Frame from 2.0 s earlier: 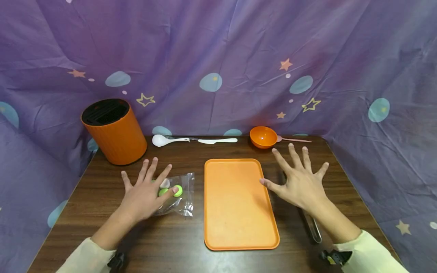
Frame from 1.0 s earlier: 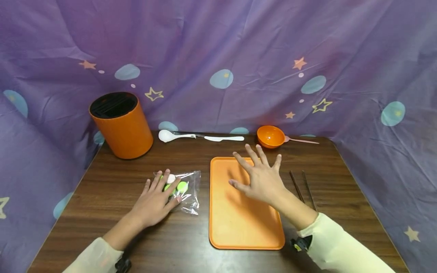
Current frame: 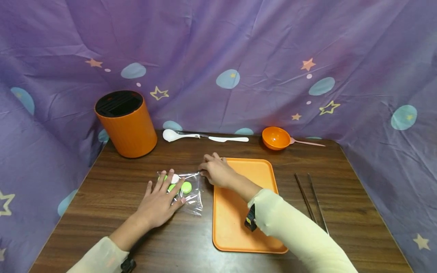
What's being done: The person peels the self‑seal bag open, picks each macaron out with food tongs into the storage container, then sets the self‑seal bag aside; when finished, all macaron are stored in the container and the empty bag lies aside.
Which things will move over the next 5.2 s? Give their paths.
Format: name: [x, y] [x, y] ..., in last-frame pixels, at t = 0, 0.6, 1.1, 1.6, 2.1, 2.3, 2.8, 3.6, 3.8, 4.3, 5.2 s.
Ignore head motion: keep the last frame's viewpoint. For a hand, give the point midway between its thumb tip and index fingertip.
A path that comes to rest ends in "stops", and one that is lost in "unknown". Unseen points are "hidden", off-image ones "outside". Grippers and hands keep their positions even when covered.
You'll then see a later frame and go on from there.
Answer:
right hand: [206, 172] [208, 175] [215, 175] [205, 182] [214, 182] [215, 182] [207, 196] [210, 203] [208, 206] [216, 206] [208, 194]

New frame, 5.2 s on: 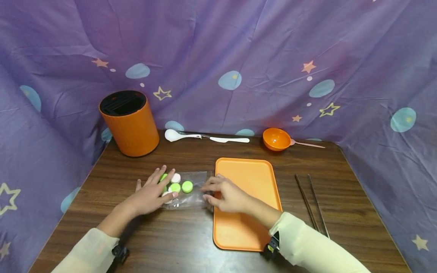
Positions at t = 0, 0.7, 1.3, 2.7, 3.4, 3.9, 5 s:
metal food tongs: [312, 205] [312, 205] [312, 205] [315, 205] [298, 184] [278, 181] [224, 188]
left hand: [184, 179] [172, 188] stops
right hand: [209, 193] [212, 192] [248, 185] [314, 199] [297, 180] [282, 181] [230, 187]

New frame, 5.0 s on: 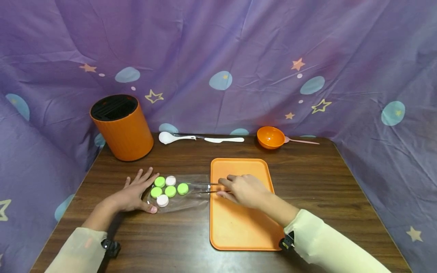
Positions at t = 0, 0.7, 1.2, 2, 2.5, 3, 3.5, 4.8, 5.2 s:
metal food tongs: [218, 188] [215, 189] [225, 186] [250, 175] [252, 173] [252, 173] [252, 172] [213, 190] [204, 193]
green macaron: [183, 189] [182, 189] [191, 184] [219, 168] stops
right hand: [225, 187] [223, 190] [232, 186] [257, 176] [258, 174] [258, 175] [258, 173] [222, 192] [215, 195]

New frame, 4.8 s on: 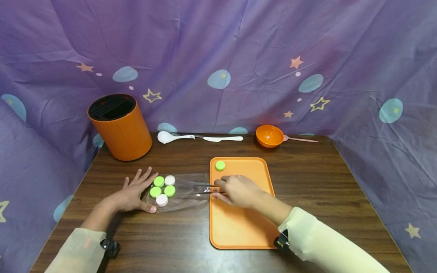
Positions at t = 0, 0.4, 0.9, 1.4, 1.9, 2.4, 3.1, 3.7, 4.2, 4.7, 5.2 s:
metal food tongs: [212, 189] [203, 193] [199, 194] [197, 195] [197, 195] [197, 196] [198, 197] [203, 196] [211, 191] [222, 187] [237, 182]
pale pink macaron: [162, 199] [162, 199] [162, 199] [162, 199] [163, 200] [163, 201] [164, 201] [168, 199] [176, 192] [187, 187] [202, 180]
right hand: [221, 191] [214, 194] [210, 195] [209, 195] [209, 196] [210, 198] [208, 199] [214, 198] [220, 193] [230, 188] [244, 183]

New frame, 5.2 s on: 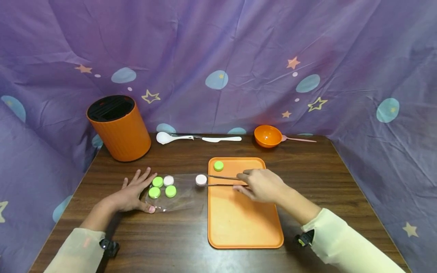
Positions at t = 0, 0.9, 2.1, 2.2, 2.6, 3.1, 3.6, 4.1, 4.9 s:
metal food tongs: [236, 182] [259, 170] [260, 171] [260, 171] [255, 169] [242, 180] [228, 187] [214, 189] [205, 190]
pale pink macaron: [201, 180] [229, 163] stops
right hand: [242, 183] [266, 173] [266, 174] [266, 173] [262, 172] [250, 181] [237, 188] [221, 189] [215, 192]

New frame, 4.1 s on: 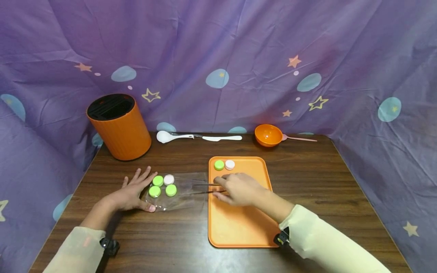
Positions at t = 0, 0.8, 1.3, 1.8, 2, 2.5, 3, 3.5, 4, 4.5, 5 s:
metal food tongs: [214, 188] [206, 189] [209, 188] [216, 187] [219, 186] [227, 186] [236, 185] [244, 183] [254, 181] [262, 178] [268, 175]
green macaron: [171, 190] [171, 189] [174, 188] [181, 186] [184, 185] [192, 184] [201, 183] [210, 179] [220, 175] [229, 171] [237, 165]
right hand: [222, 188] [215, 191] [218, 190] [224, 187] [227, 187] [235, 186] [244, 186] [253, 184] [262, 182] [271, 181] [276, 176]

